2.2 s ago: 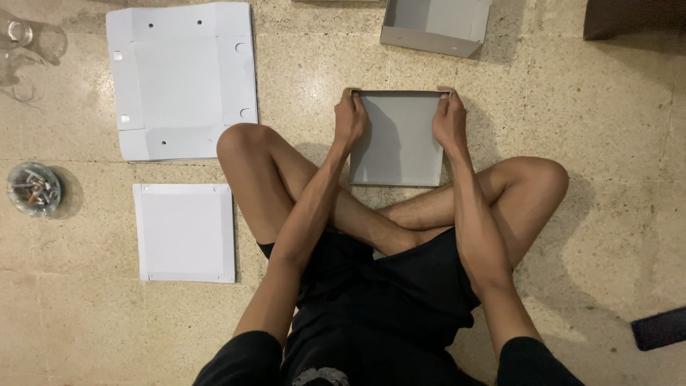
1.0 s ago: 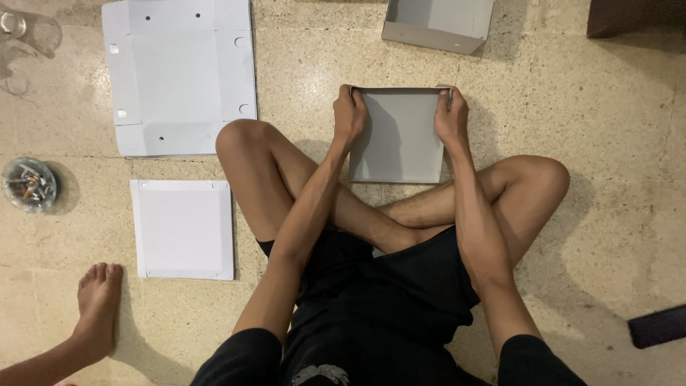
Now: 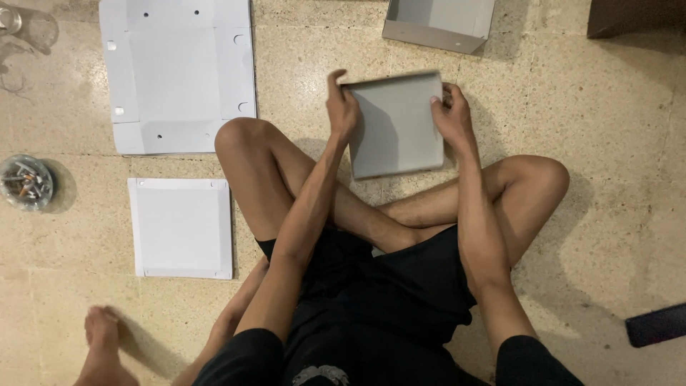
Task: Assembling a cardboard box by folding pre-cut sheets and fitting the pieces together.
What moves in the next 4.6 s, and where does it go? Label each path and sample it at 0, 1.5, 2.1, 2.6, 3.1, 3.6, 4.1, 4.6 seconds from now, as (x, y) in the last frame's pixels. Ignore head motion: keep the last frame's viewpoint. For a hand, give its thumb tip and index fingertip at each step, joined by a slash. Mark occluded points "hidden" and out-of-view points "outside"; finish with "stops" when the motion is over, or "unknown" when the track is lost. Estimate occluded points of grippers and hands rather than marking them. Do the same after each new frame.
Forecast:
shallow white cardboard lid with grey inside: (396, 124) (397, 134) (399, 134) (399, 136) (387, 92) (399, 131) stops
left hand: (347, 92)/(348, 71) (358, 92)/(363, 80) (359, 89)/(369, 84) (359, 93)/(368, 87) (325, 90)/(327, 89) (348, 73)/(348, 61) (357, 77)/(359, 79) (354, 93)/(361, 100)
right hand: (436, 98)/(440, 87) (442, 93)/(436, 86) (447, 82)/(436, 86) (447, 84)/(435, 90) (459, 81)/(447, 69) (448, 84)/(443, 64) (444, 89)/(442, 80) (450, 93)/(440, 110)

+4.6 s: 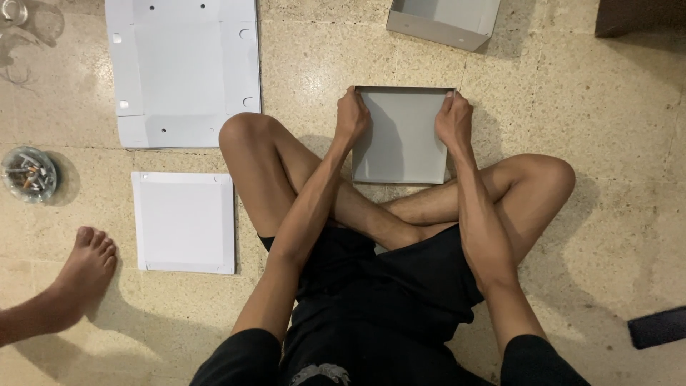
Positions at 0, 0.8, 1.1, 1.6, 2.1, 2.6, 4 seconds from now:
shallow white cardboard lid with grey inside: (401, 135) (394, 128) (392, 104) (402, 83) (510, 92) (591, 112) (432, 166)
left hand: (357, 93)/(363, 99) (348, 86)/(351, 74) (340, 75)/(333, 71) (346, 78)/(349, 65) (437, 102)/(435, 76) (467, 60)/(456, 38) (367, 171)/(369, 162)
right hand: (452, 93)/(442, 110) (438, 95)/(442, 93) (442, 98)/(440, 82) (484, 82)/(444, 70) (520, 85)/(474, 65) (562, 103)/(498, 70) (471, 151)/(483, 148)

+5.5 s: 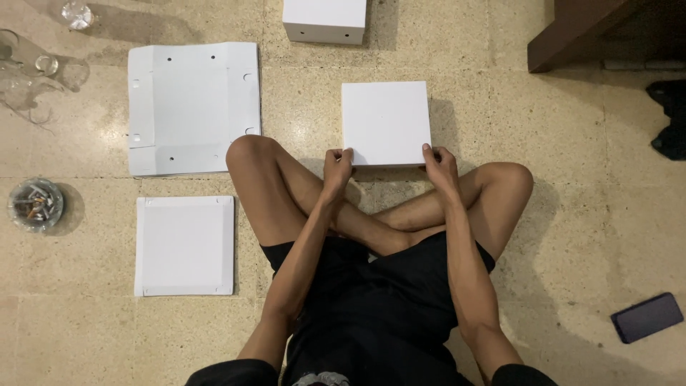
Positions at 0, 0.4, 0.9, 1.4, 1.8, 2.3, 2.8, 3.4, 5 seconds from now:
shallow white cardboard lid with grey inside: (386, 123) (386, 123) (381, 115) (380, 117) (381, 118) (380, 116) (380, 117) (379, 119) (394, 112)
left hand: (350, 149)/(344, 154) (349, 145)/(337, 141) (345, 117)/(338, 100) (344, 117)/(339, 103) (344, 116)/(339, 104) (343, 116)/(339, 105) (344, 116)/(340, 105) (344, 116)/(340, 104) (383, 142)/(383, 118)
right hand: (423, 144)/(425, 152) (424, 147)/(436, 144) (374, 113)/(389, 89) (367, 151)/(365, 127) (371, 146)/(367, 127) (381, 130)/(381, 116) (381, 131)/(379, 120) (378, 122)/(398, 102) (393, 145)/(406, 124)

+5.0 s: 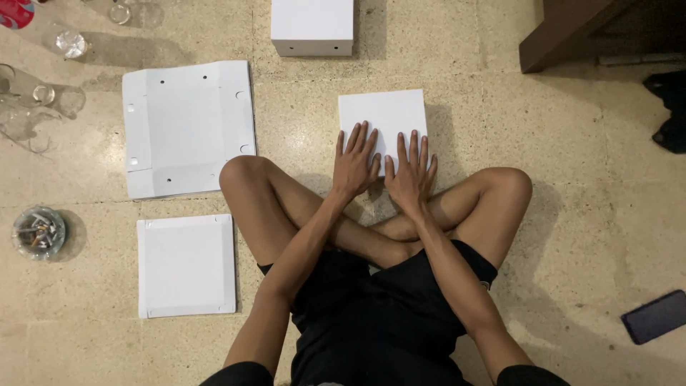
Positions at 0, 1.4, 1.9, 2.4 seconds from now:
shallow white cardboard lid with grey inside: (383, 133) (398, 9) outside outside
deep cardboard box base with grey inside: (383, 179) (397, 44) (396, 38) (396, 38)
left hand: (378, 154)/(376, 129) (392, 32)/(389, 37) (380, 41)/(374, 23) (224, 175)/(213, 158)
right hand: (387, 157)/(400, 135) (407, 31)/(415, 15) (409, 35)/(424, 13) (413, 107)/(434, 90)

